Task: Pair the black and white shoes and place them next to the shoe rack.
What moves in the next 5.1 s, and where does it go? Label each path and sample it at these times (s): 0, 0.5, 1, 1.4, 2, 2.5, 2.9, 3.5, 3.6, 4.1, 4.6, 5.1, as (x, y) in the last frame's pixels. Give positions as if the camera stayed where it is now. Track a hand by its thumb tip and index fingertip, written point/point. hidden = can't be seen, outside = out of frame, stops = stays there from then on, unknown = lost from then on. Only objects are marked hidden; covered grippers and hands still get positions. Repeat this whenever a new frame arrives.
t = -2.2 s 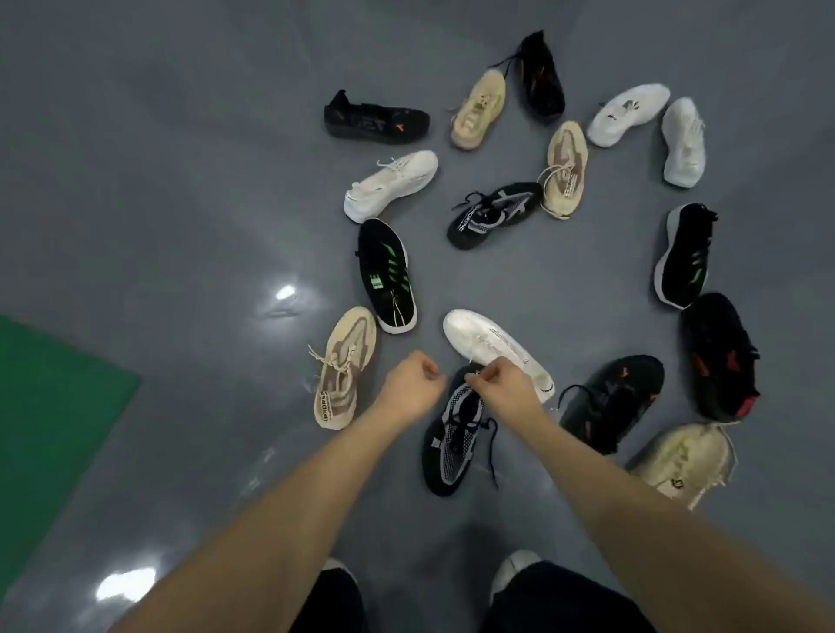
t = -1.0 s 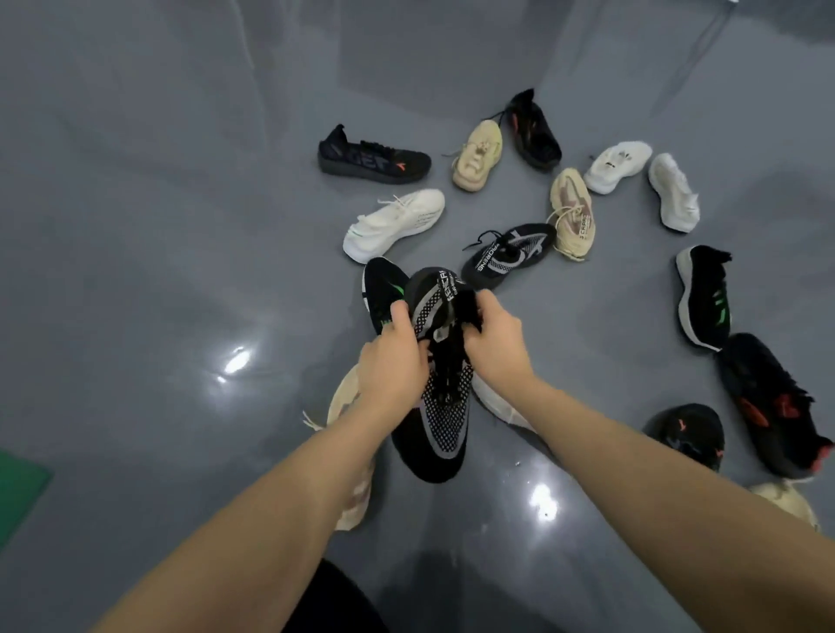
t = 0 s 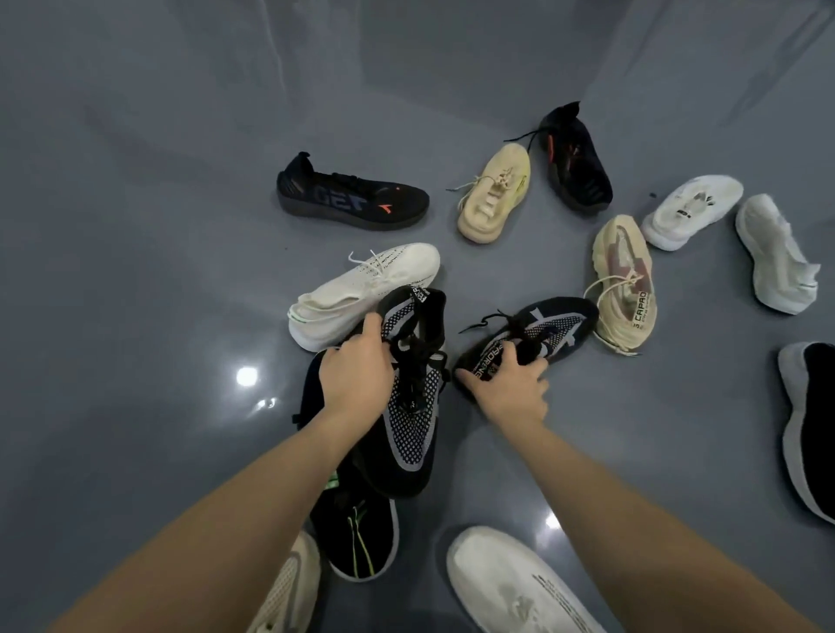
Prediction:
black and white mesh sneaker: (407, 392) (402, 421) (398, 429) (366, 434) hidden hidden hidden hidden hidden outside outside outside
black and white mesh sneaker: (528, 339) (515, 352) (504, 372) (480, 347) hidden hidden hidden hidden outside outside outside outside
left hand: (377, 334)/(374, 318) (368, 360)/(366, 344) (365, 376)/(362, 363) (318, 361)/(318, 336) unknown
right hand: (458, 367)/(502, 347) (485, 400)/(495, 378) (462, 438)/(490, 407) (462, 444)/(476, 395) unknown

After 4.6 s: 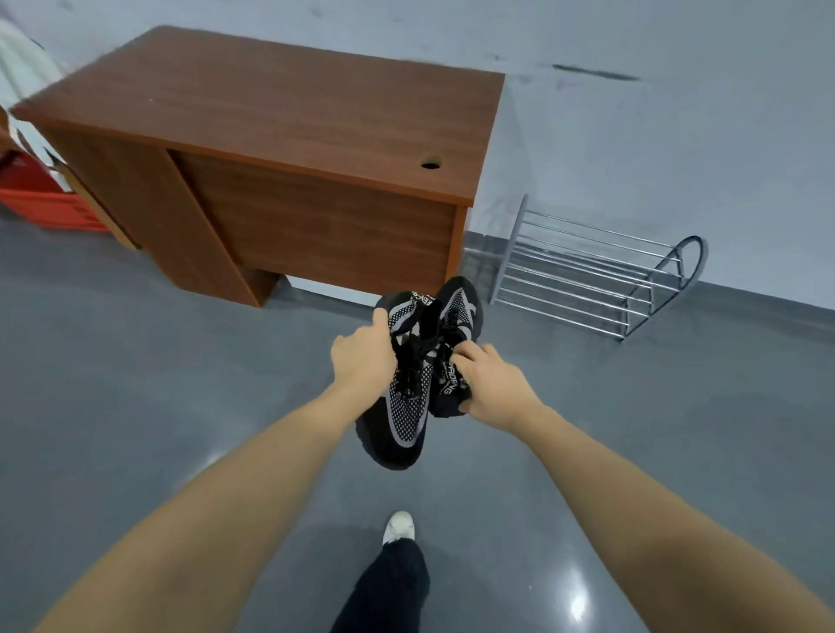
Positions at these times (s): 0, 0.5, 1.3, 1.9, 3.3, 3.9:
black and white mesh sneaker: (403, 380) (513, 306) (503, 350) (490, 364) (491, 339) (491, 339)
black and white mesh sneaker: (454, 343) (526, 299) (516, 345) (505, 360) (507, 348) (507, 348)
left hand: (372, 339)/(377, 322) (477, 290)/(476, 283) (482, 338)/(480, 332) (474, 353)/(472, 346) (486, 342)/(481, 338) (476, 277)/(472, 279)
right hand: (468, 398)/(457, 369) (553, 338)/(535, 319) (527, 370)/(519, 354) (500, 376)/(509, 379) (513, 345)/(513, 344) (520, 268)/(515, 268)

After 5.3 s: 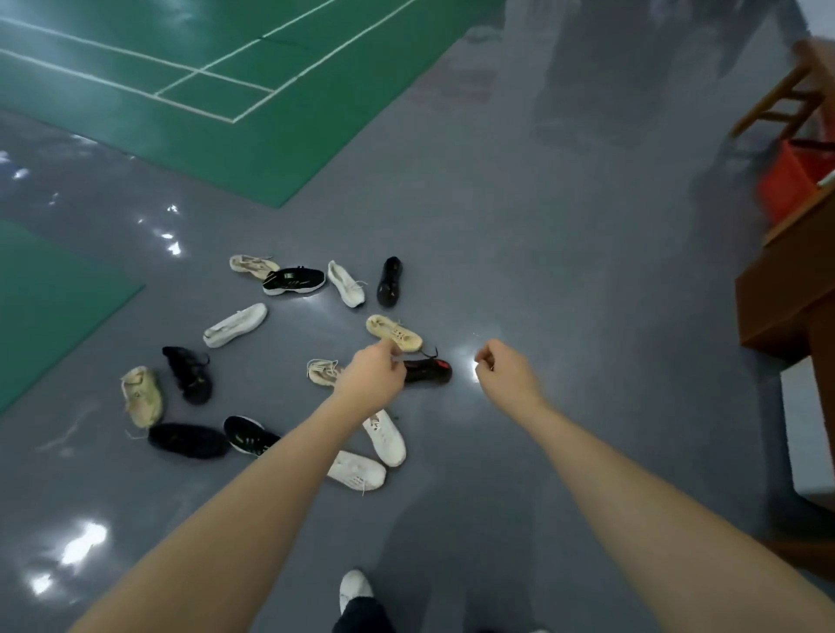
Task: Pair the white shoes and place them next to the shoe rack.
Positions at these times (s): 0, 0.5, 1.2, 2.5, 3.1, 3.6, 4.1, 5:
white sneaker with green logo: (356, 471) (356, 471) (356, 471) (303, 412) (179, 351) (164, 237) (182, 158) (233, 169)
left hand: (390, 361)/(393, 351) (296, 350)/(301, 347) (312, 415)/(312, 410) (302, 404)/(281, 394) (180, 343)/(172, 331) (163, 239)/(158, 231) (176, 164)/(176, 148) (227, 170)/(236, 168)
right hand: (478, 361)/(473, 364) (364, 344)/(359, 347) (346, 410)/(345, 410) (319, 397)/(318, 405) (217, 335)/(212, 342) (199, 232)/(204, 237) (213, 161)/(220, 165) (251, 165)/(254, 173)

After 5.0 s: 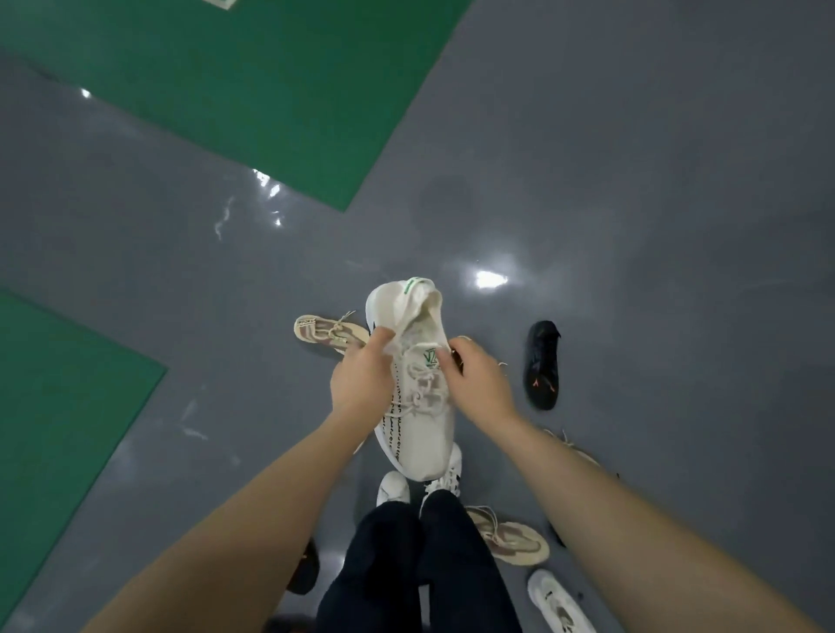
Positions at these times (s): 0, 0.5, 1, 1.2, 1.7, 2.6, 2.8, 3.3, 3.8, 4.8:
white sneaker with green logo: (414, 378) (435, 350) (429, 345) (430, 344) (474, 318) (746, 530) outside outside outside outside
white sneaker with green logo: (476, 364) (476, 364) (471, 372) (475, 368) (503, 344) (722, 543) outside outside outside outside
left hand: (380, 352)/(392, 330) (413, 333)/(418, 321) (411, 334)/(416, 323) (413, 333)/(417, 323) (448, 305)/(455, 289) (705, 448)/(742, 430) outside outside outside outside
right hand: (441, 345)/(447, 363) (487, 361)/(485, 358) (457, 346)/(465, 338) (471, 344)/(468, 341) (517, 318)/(518, 317) (799, 540)/(819, 524) outside outside outside outside

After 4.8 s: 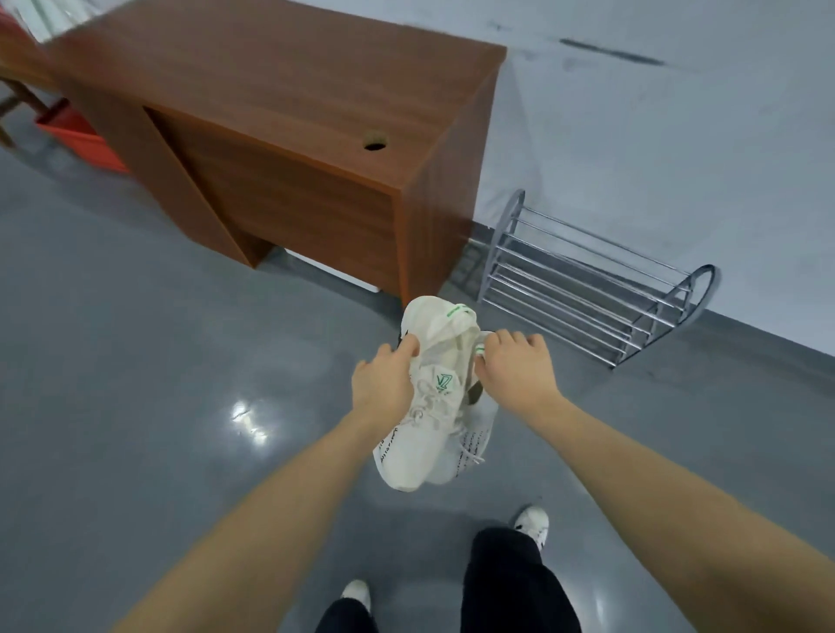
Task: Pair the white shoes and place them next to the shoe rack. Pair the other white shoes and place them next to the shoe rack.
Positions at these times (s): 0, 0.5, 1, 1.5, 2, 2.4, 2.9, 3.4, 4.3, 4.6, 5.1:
white sneaker with green logo: (428, 392) (537, 335) (529, 354) (515, 386) (506, 386) (503, 389) (508, 381) stops
white sneaker with green logo: (472, 412) (568, 365) (556, 363) (534, 402) (524, 401) (524, 403) (528, 393) stops
left hand: (388, 366)/(406, 350) (506, 317)/(518, 302) (506, 339)/(517, 328) (501, 373)/(510, 365) (493, 371)/(500, 362) (492, 377)/(497, 366) (497, 373)/(504, 359) (508, 369)/(504, 358) (414, 322)/(408, 312) (375, 399)/(360, 387) outside
right hand: (480, 351)/(489, 350) (583, 342)/(593, 330) (564, 328)/(570, 331) (539, 365)/(543, 371) (524, 376)/(536, 368) (523, 388)/(535, 370) (543, 383)/(542, 361) (537, 372)/(540, 364) (472, 295)/(466, 297) (419, 332)/(421, 337) (374, 599)/(381, 585)

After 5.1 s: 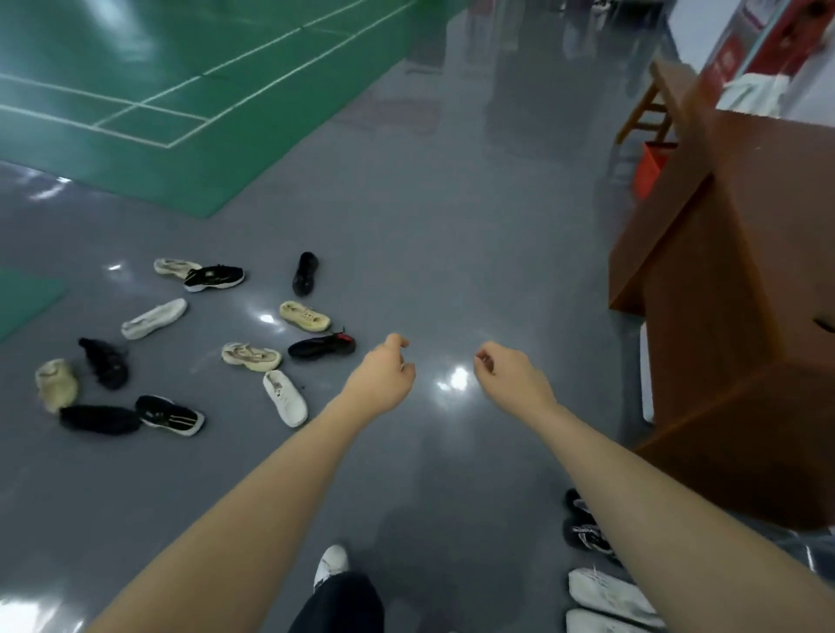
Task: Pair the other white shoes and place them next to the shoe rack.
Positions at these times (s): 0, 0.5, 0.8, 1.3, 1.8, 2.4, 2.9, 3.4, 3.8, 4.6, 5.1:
white sneaker with black markings: (284, 398) (284, 398) (284, 398) (284, 398) (284, 398) (285, 394) (256, 377) (170, 330) (97, 294) outside outside
left hand: (409, 361)/(404, 344) (178, 352)/(187, 344) (121, 322)/(132, 317) (155, 273)/(163, 274) (201, 305)/(205, 304) (260, 369)/(259, 367) (241, 359)/(228, 355) (146, 306)/(126, 295) (59, 267)/(43, 249) outside outside
right hand: (479, 357)/(480, 366) (263, 334)/(265, 343) (199, 310)/(201, 318) (213, 264)/(213, 270) (242, 300)/(243, 306) (276, 376)/(289, 373) (255, 355)/(253, 355) (166, 300)/(161, 300) (89, 260)/(89, 264) outside outside

